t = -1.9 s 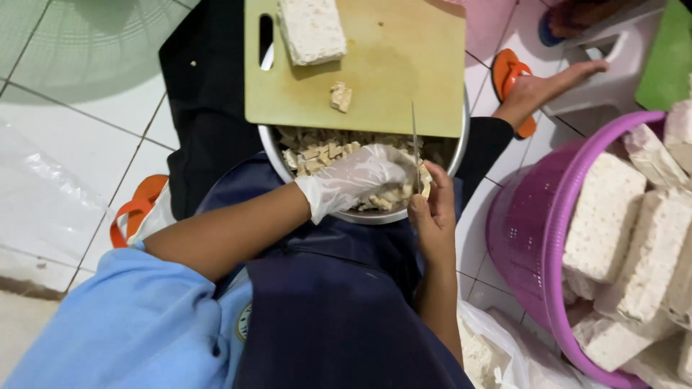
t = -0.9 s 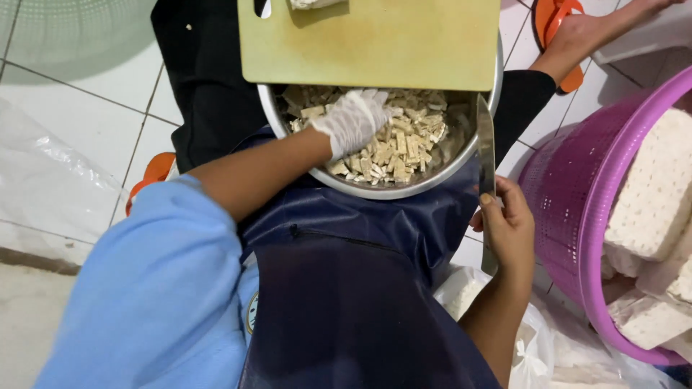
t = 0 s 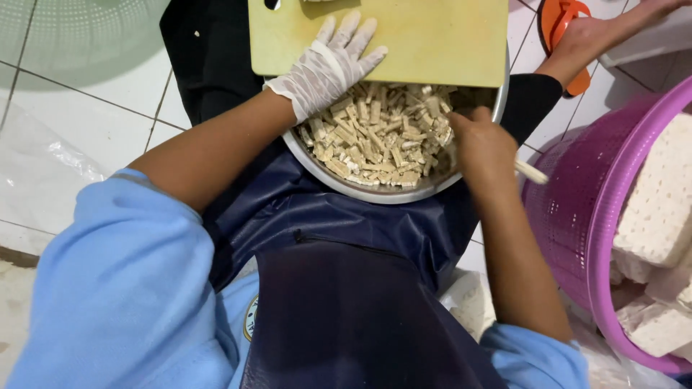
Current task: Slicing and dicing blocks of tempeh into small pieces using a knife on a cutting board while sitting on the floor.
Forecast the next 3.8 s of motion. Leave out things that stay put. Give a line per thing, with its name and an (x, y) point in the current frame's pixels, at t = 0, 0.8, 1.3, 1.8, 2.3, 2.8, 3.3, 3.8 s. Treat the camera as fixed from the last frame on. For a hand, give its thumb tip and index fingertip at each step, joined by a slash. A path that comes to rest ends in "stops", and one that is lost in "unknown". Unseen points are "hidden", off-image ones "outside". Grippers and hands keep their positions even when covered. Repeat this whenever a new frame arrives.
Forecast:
kitchen knife with cream handle: (517, 165) (474, 178) (442, 197) (467, 149) (429, 124) (408, 125) (410, 112) (418, 107)
yellow-green cutting board: (378, 22) (370, 25) (389, 67) stops
white tempeh block: (317, 0) (317, 0) (317, 0) (317, 0) (378, 91) (378, 71) (388, 60) (379, 60)
pile of diced tempeh: (376, 134) (386, 142) (377, 172) stops
left hand: (349, 60)/(385, 46) (342, 84)/(383, 72) (360, 145)/(387, 132) (370, 136)/(399, 90) (381, 151)/(395, 86) (386, 137)/(389, 74) (385, 135)/(389, 77) (380, 139)/(387, 79)
right hand: (461, 139)/(450, 119) (466, 176)/(456, 167) (461, 212)/(453, 199) (459, 161)/(464, 126) (423, 162)/(448, 124) (410, 181)/(418, 140) (415, 164)/(419, 124) (415, 151)/(428, 110)

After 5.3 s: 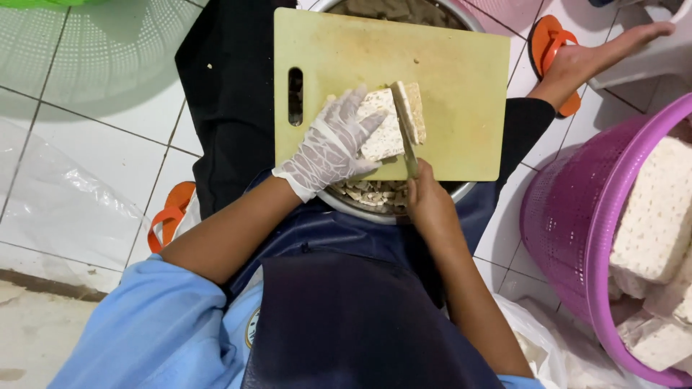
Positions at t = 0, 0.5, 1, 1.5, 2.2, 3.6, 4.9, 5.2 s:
kitchen knife with cream handle: (410, 153) (411, 150) (400, 142) (405, 148) (399, 153) (393, 150) (490, 180) (487, 176)
white tempeh block: (376, 125) (376, 125) (374, 124) (375, 125) (374, 124) (371, 126) (351, 67) (351, 67)
left hand: (378, 167)/(385, 115) (380, 167)/(384, 111) (377, 164)/(383, 114) (376, 167)/(379, 114) (376, 164)/(380, 111) (370, 164)/(375, 114) (407, 122)/(423, 107) (407, 134)/(418, 107)
right hand: (409, 181)/(414, 163) (414, 197)/(420, 156) (398, 185)/(402, 148) (406, 192)/(412, 151) (399, 177)/(404, 137) (389, 190)/(393, 144) (478, 203)/(511, 175) (474, 201)/(507, 172)

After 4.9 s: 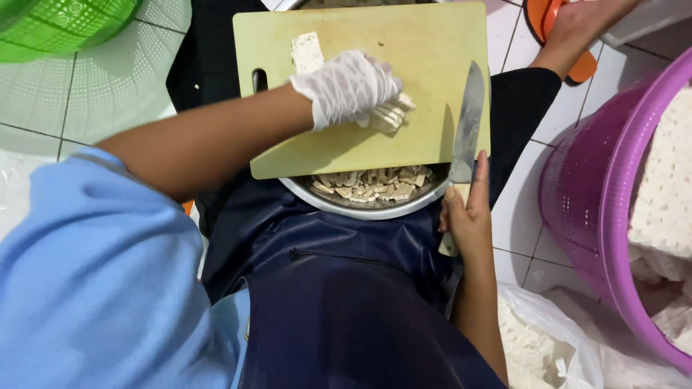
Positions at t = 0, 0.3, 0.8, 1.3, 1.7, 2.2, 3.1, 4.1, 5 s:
kitchen knife with cream handle: (463, 160) (459, 156) (435, 155) (422, 136) (423, 142) (425, 131) (410, 120) (402, 126) (393, 114)
stack of tempeh slices: (384, 108) (383, 110) (395, 101) (389, 96) (389, 94) (395, 92) (400, 92) (394, 89) (391, 90)
left hand: (375, 112)/(391, 94) (374, 124)/(383, 95) (375, 126)/(392, 86) (386, 135)/(387, 71) (382, 134)/(382, 73) (401, 119)/(388, 89) (395, 122)/(375, 88) (385, 128)/(370, 71) (376, 123)/(350, 90)
right hand: (450, 186)/(487, 152) (445, 184)/(482, 149) (429, 183)/(452, 147) (417, 173)/(429, 137) (420, 177)/(428, 145) (424, 178)/(436, 139) (411, 166)/(419, 124) (404, 160)/(412, 119) (393, 157)/(403, 115)

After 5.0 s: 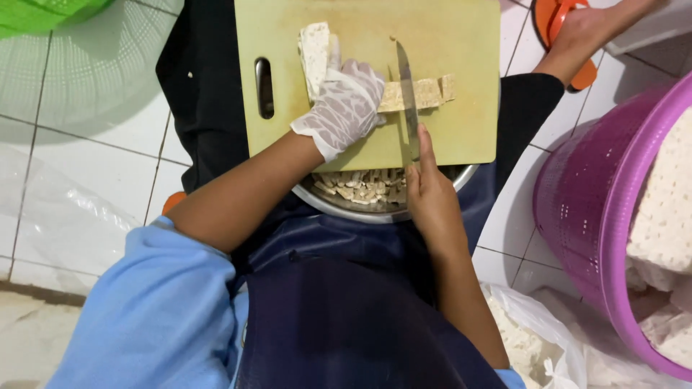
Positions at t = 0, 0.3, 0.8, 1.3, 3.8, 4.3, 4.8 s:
kitchen knife with cream handle: (412, 124) (402, 131) (397, 128) (391, 122) (383, 115) (380, 121) (373, 144)
left hand: (386, 127)/(361, 91) (385, 129)/(369, 77) (391, 126)/(360, 88) (381, 120)/(362, 76) (368, 124)/(362, 105) (370, 122)/(368, 103) (362, 116)/(359, 92)
right hand: (410, 169)/(422, 125) (405, 169)/(414, 125) (396, 170)/(406, 125) (390, 164)/(400, 122) (382, 166)/(392, 121) (381, 171)/(393, 124) (374, 179)/(386, 134)

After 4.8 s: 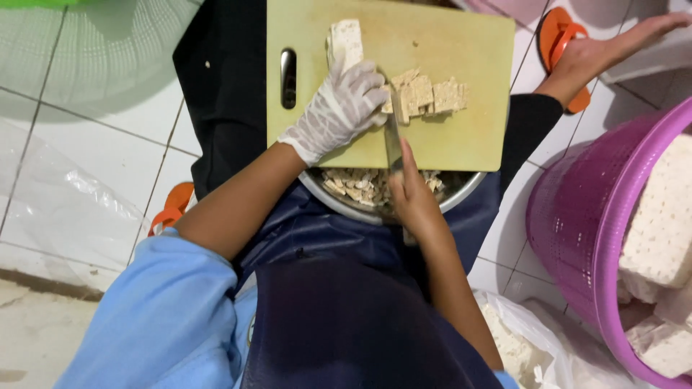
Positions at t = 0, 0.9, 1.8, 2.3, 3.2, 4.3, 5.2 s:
kitchen knife with cream handle: (394, 144) (452, 145) (453, 177) (421, 126) (412, 119) (396, 119) (390, 115)
white tempeh block: (346, 49) (346, 49) (365, 76) (392, 97) (389, 89) (382, 90) (375, 95)
stack of tempeh slices: (422, 95) (421, 158) hidden hidden hidden hidden hidden
left hand: (382, 116)/(383, 92) (422, 190)/(441, 121) (381, 114)/(380, 37) (391, 97)/(375, 61) (395, 96)/(385, 65) (384, 95)/(379, 68) (378, 97)/(376, 76)
right hand: (393, 177)/(406, 135) (473, 179)/(467, 155) (465, 209)/(464, 188) (425, 175)/(435, 138) (413, 173)/(422, 130) (392, 169)/(401, 128) (387, 168)/(399, 126)

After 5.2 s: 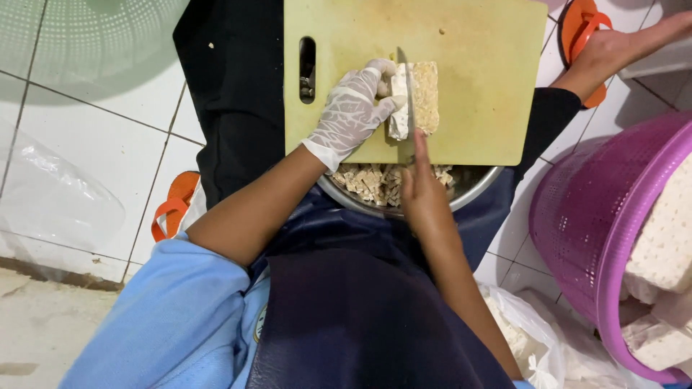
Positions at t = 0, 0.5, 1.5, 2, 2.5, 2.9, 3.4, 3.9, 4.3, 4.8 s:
kitchen knife with cream handle: (410, 119) (415, 147) (400, 121) (408, 120) (443, 186) (475, 180) (490, 182) (487, 181) (483, 178) (479, 178)
white tempeh block: (399, 102) (398, 105) (396, 113) (406, 106) (394, 120) (422, 122) (426, 128) (439, 116) (449, 102) (437, 98)
left hand: (399, 101)/(397, 78) (394, 102)/(396, 85) (395, 110)/(394, 83) (406, 110)/(407, 81) (389, 114)/(401, 85) (436, 138)/(463, 99) (471, 104)/(454, 113) (441, 116)/(464, 96) (461, 106)/(444, 117) (434, 125)/(440, 89)
right hand: (404, 174)/(418, 131) (414, 189)/(429, 145) (395, 173)/(409, 130) (402, 171)/(413, 150) (447, 214)/(441, 196) (471, 207)/(471, 185) (483, 209)/(486, 188) (481, 205)/(483, 183) (478, 206)/(481, 183) (474, 204)/(476, 181)

